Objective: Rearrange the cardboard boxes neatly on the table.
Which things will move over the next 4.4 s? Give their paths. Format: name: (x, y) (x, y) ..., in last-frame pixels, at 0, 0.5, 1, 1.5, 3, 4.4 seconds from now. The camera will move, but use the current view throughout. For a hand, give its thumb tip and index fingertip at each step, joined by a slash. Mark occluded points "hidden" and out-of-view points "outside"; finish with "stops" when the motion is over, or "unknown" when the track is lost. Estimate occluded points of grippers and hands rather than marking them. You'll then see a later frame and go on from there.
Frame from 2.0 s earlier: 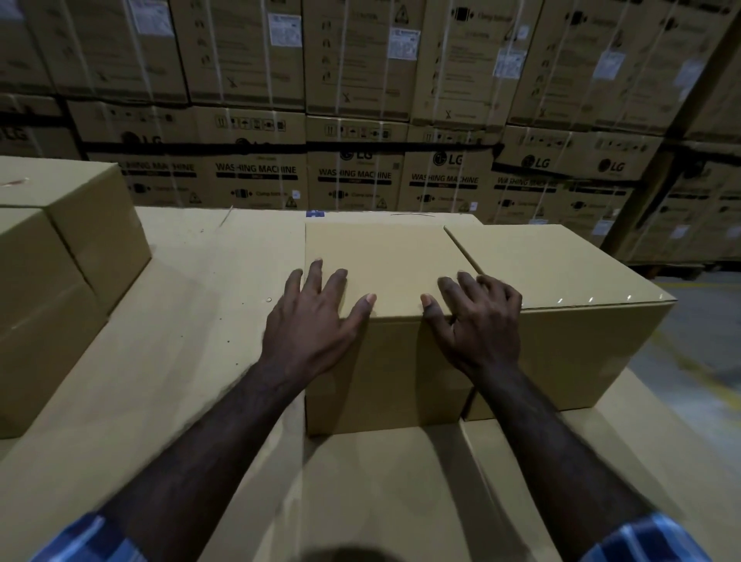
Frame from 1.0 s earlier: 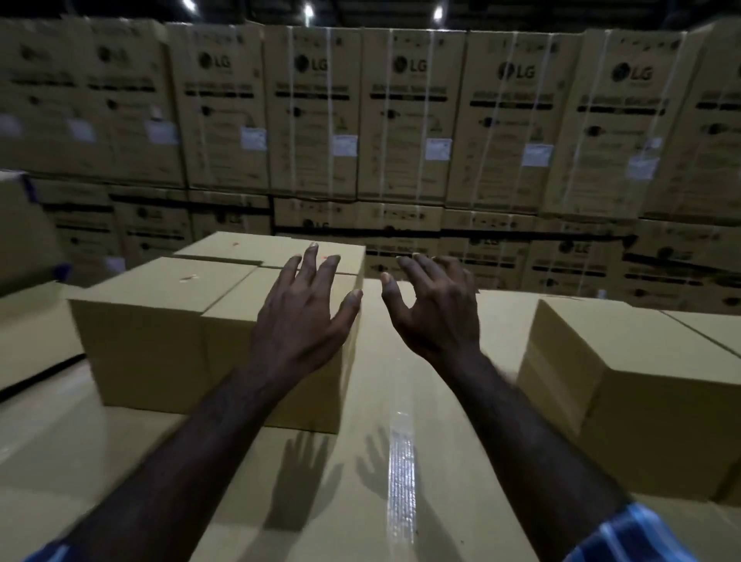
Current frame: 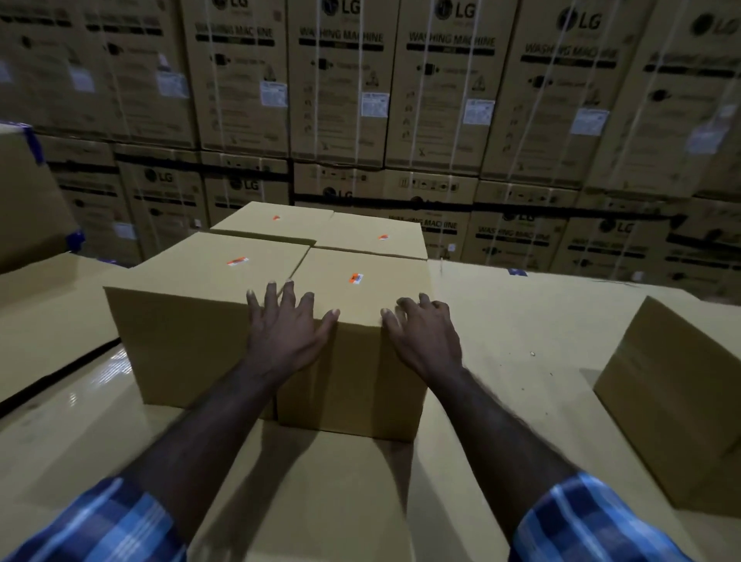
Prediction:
plain cardboard box: (353, 342) (366, 341) (389, 353) (491, 387) (630, 514) (662, 525)
small orange and white label: (355, 278) (359, 281) (386, 287) (503, 307) (641, 422) (600, 413)
left hand: (334, 311)/(310, 292) (334, 317)/(322, 303) (364, 323)/(352, 308) (504, 365)/(478, 340) (738, 512)/(643, 434) (696, 455)/(631, 404)
right hand: (388, 309)/(400, 300) (394, 314)/(415, 304) (434, 324)/(452, 314) (592, 363)/(605, 346) outside (671, 433)/(651, 417)

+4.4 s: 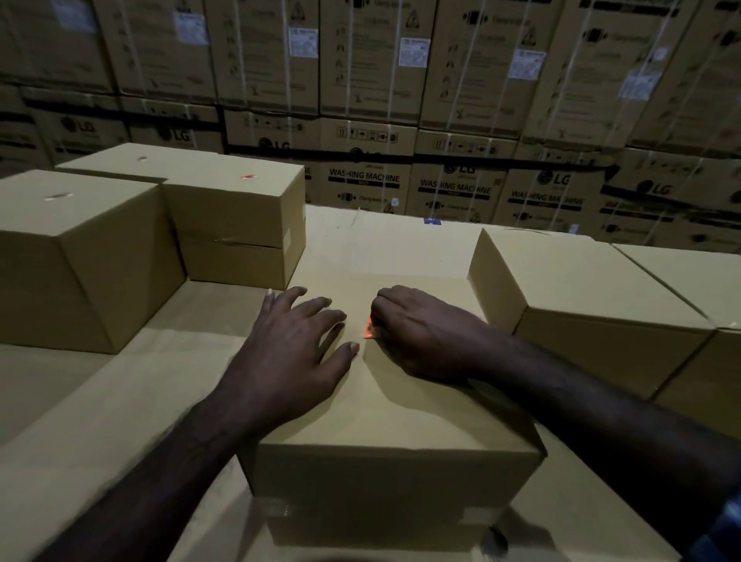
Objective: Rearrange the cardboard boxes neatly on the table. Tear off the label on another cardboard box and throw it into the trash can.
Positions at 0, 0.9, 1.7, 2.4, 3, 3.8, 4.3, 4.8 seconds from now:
small orange and white label: (370, 327) hidden hidden hidden hidden (476, 314) outside outside
left hand: (357, 343)/(351, 308) (341, 322)/(337, 285) (335, 311)/(335, 275) (338, 307)/(334, 274) (346, 312)/(343, 277) (433, 337)/(424, 293) (668, 438)/(648, 362) outside
right hand: (371, 331)/(369, 320) (393, 294)/(385, 293) (344, 356)/(361, 291) (386, 292)/(413, 267) (376, 324)/(373, 296) (473, 317)/(471, 303) outside outside

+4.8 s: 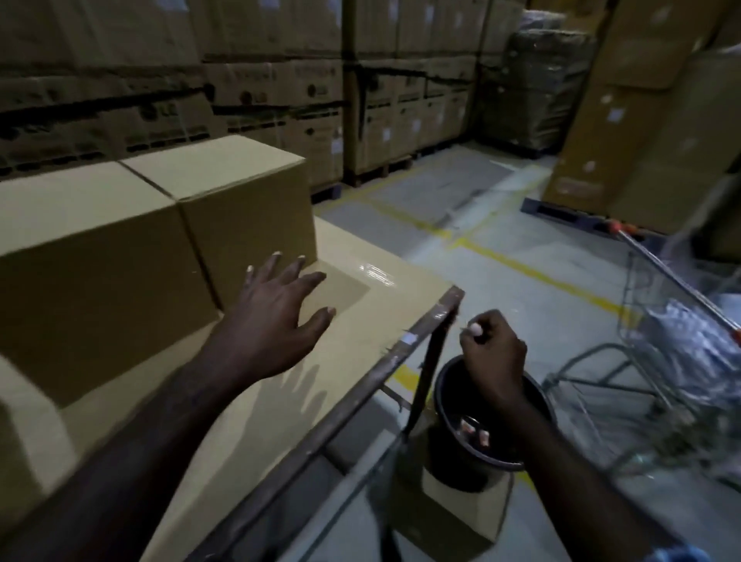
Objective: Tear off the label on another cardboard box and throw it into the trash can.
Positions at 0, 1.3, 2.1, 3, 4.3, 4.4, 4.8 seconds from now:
plain cardboard box: (21, 463) (21, 463) (21, 463) (21, 463) (107, 442) (150, 403) (294, 304)
left hand: (336, 305)/(327, 268) (485, 367)/(479, 340) (364, 280)/(353, 238) outside outside outside (261, 255)/(213, 234)
right hand: (468, 332)/(473, 332) (500, 410)/(500, 407) (392, 241)/(394, 234) outside outside/(49, 309) (55, 322)/(116, 281) (309, 219)/(319, 208)

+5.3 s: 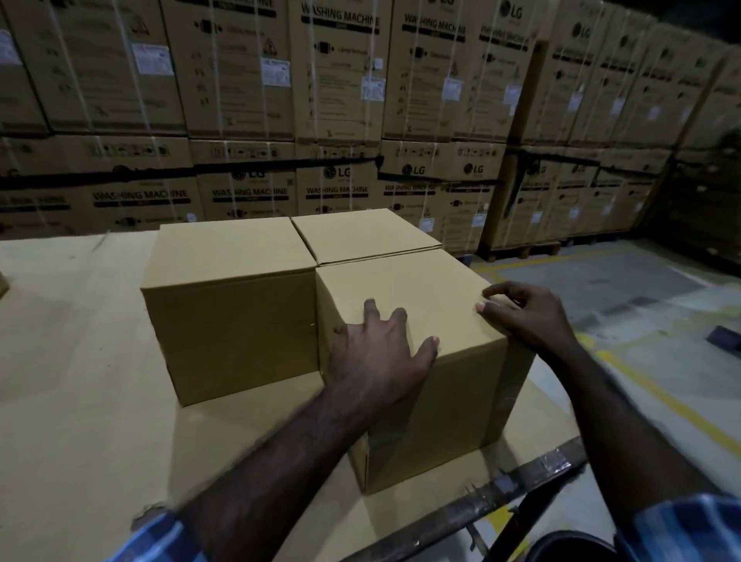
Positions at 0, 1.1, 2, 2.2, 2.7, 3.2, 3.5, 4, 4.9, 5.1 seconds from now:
plain cardboard box: (423, 359) (421, 343) stops
left hand: (437, 340)/(401, 309) (402, 304)/(367, 271) outside outside outside outside outside outside outside outside
right hand: (475, 305)/(481, 294) (418, 261)/(433, 251) outside outside outside outside outside outside outside outside

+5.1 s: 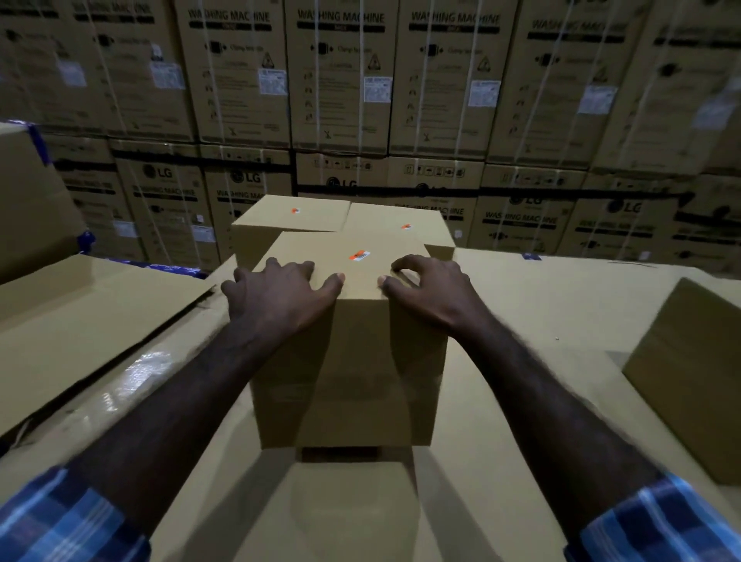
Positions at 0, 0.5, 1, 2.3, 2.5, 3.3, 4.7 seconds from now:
plain cardboard box: (347, 336) (582, 408) (663, 471) (694, 490) stops
small orange and white label: (359, 255) (584, 311) (661, 366) (636, 380) (635, 381) (661, 383) (674, 384)
left hand: (341, 278)/(306, 262) (600, 354)/(531, 322) (705, 437)/(612, 381) (674, 434)/(600, 374) (666, 422)/(595, 365) (610, 392)/(561, 343) (624, 400)/(594, 352)
right hand: (380, 275)/(393, 262) (650, 352)/(640, 327) outside/(729, 394) (676, 378)/(652, 359) (672, 377)/(649, 363) (698, 365)/(689, 370) (696, 366)/(694, 372)

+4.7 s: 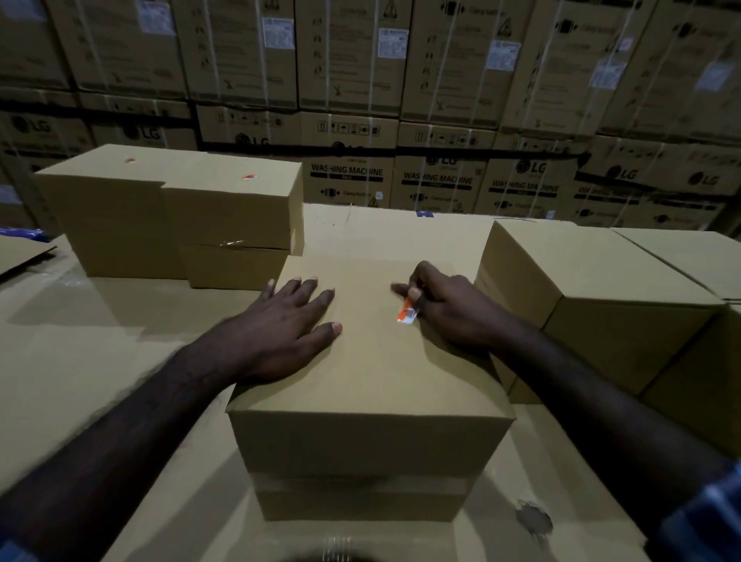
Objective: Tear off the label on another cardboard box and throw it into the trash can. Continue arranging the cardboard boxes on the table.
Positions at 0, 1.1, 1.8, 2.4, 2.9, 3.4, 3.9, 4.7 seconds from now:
small orange and white label: (408, 311) (566, 308) outside outside outside outside hidden hidden
left hand: (337, 325)/(337, 285) (499, 333)/(493, 276) outside outside outside outside outside outside
right hand: (404, 290)/(404, 296) (593, 295)/(589, 284) outside outside outside outside outside outside

